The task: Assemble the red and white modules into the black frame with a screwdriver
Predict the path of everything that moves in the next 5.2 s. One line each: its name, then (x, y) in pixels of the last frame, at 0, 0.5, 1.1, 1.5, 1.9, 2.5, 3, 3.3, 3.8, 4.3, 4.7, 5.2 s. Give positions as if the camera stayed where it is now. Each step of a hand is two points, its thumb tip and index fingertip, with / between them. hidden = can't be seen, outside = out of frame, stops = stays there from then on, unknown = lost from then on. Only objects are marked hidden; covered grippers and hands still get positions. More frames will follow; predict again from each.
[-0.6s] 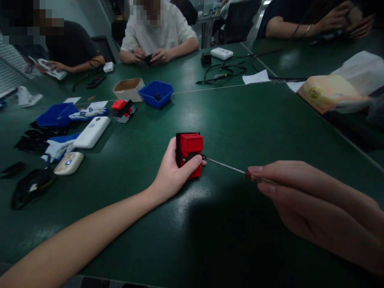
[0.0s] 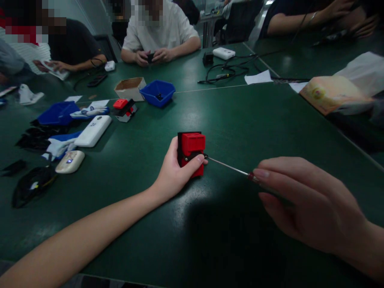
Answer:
screwdriver: (251, 176) (252, 180) (255, 180) (254, 180) (254, 181) (256, 184) (256, 182) (255, 177) (256, 194) (241, 189) (239, 185) (237, 186)
right hand: (263, 191)/(246, 183) (265, 197)/(246, 190) (266, 195)/(246, 188) (265, 193)/(246, 188) (267, 196)/(251, 187) (269, 195)/(250, 189) (267, 192)/(248, 190) (264, 188)/(252, 185) (269, 198)/(255, 200) (254, 201)/(237, 196) (248, 196)/(234, 193) (249, 200)/(234, 193)

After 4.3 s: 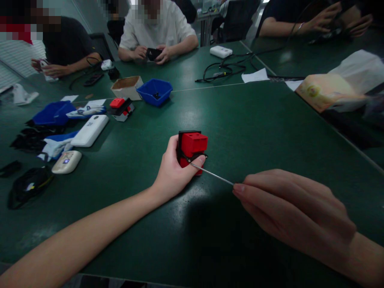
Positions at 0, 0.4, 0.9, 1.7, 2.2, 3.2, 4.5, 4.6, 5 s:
right hand: (249, 197)/(233, 193) (244, 193)/(229, 190) (244, 197)/(229, 190) (241, 198)/(233, 191) (243, 195)/(236, 186) (243, 200)/(232, 187) (248, 201)/(236, 188) (248, 201)/(237, 189) (246, 195)/(235, 183)

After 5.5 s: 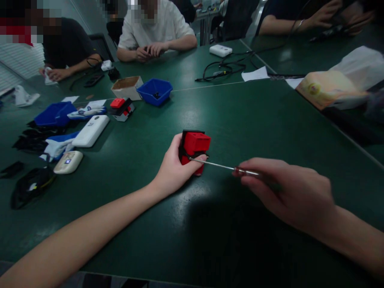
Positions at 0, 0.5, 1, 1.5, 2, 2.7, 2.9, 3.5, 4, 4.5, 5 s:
red module assembly with black frame: (195, 150) (146, 119) (103, 130) (106, 132) (92, 133) stops
screwdriver: (237, 170) (230, 155) (226, 159) (225, 159) (224, 160) (225, 160) (230, 159) (229, 158) (229, 162) (230, 162) (234, 156)
black plastic frame: (124, 106) (124, 106) (124, 106) (124, 106) (124, 106) (125, 102) (115, 79) (227, 164) (236, 169) stops
red and white module: (122, 111) (122, 111) (122, 111) (122, 111) (122, 111) (122, 111) (122, 111) (122, 111) (122, 111) (126, 111) (171, 142)
left hand: (208, 157)/(196, 141) (157, 135)/(144, 115) (113, 136)/(96, 122) (112, 137)/(97, 126) (129, 103)/(114, 91) (132, 105)/(121, 100) (127, 88)/(114, 77) (221, 149)/(223, 139) (128, 101)/(109, 101) (131, 108)/(118, 106) (179, 132)/(167, 129)
right hand: (244, 175)/(236, 171) (231, 158)/(227, 157) (229, 163)/(223, 161) (228, 163)/(223, 163) (228, 163)/(222, 162) (227, 162)/(222, 161) (229, 159)/(231, 160) (225, 163)/(223, 168) (226, 165)/(224, 173) (227, 165)/(225, 172) (230, 158)/(229, 169)

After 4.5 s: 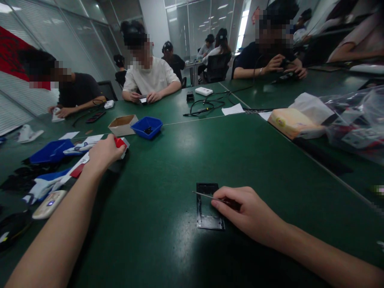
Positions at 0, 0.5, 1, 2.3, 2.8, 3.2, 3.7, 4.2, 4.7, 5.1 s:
screwdriver: (216, 198) (219, 192) (223, 188) (225, 190) (221, 187) (218, 191) (221, 189) (220, 184) (217, 187) (216, 182)
red and white module: (121, 147) (159, 178) (189, 204) (200, 205) stops
left hand: (126, 144)/(115, 142) (167, 168)/(157, 164) (197, 217)/(186, 198) (198, 234)/(198, 188) (203, 241)/(200, 190) (156, 157)/(149, 147) (156, 164)/(160, 158) (185, 217)/(190, 181) (206, 217)/(203, 189) (206, 219)/(202, 189)
right hand: (213, 203)/(213, 210) (215, 194)/(217, 206) (218, 190)/(222, 203) (218, 191)/(224, 204) (219, 189)/(230, 203) (218, 190)/(228, 203) (217, 186)/(227, 199) (224, 181)/(221, 177) (220, 184)/(219, 186) (217, 182)/(215, 184)

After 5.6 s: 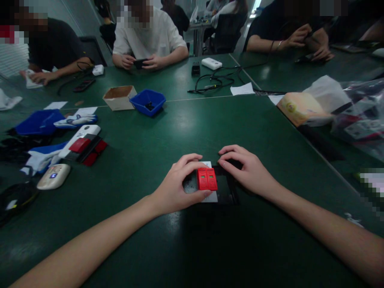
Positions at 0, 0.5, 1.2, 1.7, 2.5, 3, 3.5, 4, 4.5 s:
screwdriver: (228, 160) (232, 171) (241, 185) stops
black plastic frame: (226, 186) (226, 186) (229, 182) (229, 175) (232, 176) (232, 176) (235, 181) (233, 177) (228, 161)
red and white module: (206, 182) (208, 182) (208, 186) (207, 183) (210, 189) stops
left hand: (210, 195)/(209, 169) (210, 197)/(207, 168) (207, 206)/(211, 174) (206, 205)/(208, 171) (206, 204)/(214, 178) (206, 204)/(212, 177) (206, 205)/(212, 175) (206, 205)/(210, 173) (206, 209)/(209, 172)
right hand: (221, 162)/(219, 165) (221, 168)/(221, 171) (225, 162)/(223, 161) (229, 157)/(227, 154) (232, 156)/(229, 155) (230, 157)/(227, 156) (230, 158)/(226, 157) (231, 155)/(226, 156) (235, 153)/(232, 146)

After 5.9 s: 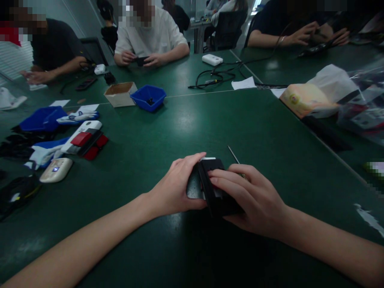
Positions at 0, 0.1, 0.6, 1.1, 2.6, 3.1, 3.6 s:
black plastic frame: (218, 187) (217, 187) (214, 179) (213, 179) (213, 178) (213, 180) (212, 181)
red and white module: (207, 178) (209, 178) (211, 176) (211, 175) (213, 177) (215, 182) (214, 184)
left hand: (208, 203)/(208, 154) (207, 202)/(207, 155) (207, 206)/(208, 151) (210, 207)/(207, 154) (211, 209)/(211, 165) (210, 208)/(214, 168) (212, 210)/(213, 171)
right hand: (219, 206)/(209, 183) (215, 206)/(209, 183) (210, 203)/(210, 179) (212, 203)/(210, 178) (215, 201)/(212, 175) (215, 196)/(214, 166) (217, 195)/(215, 174)

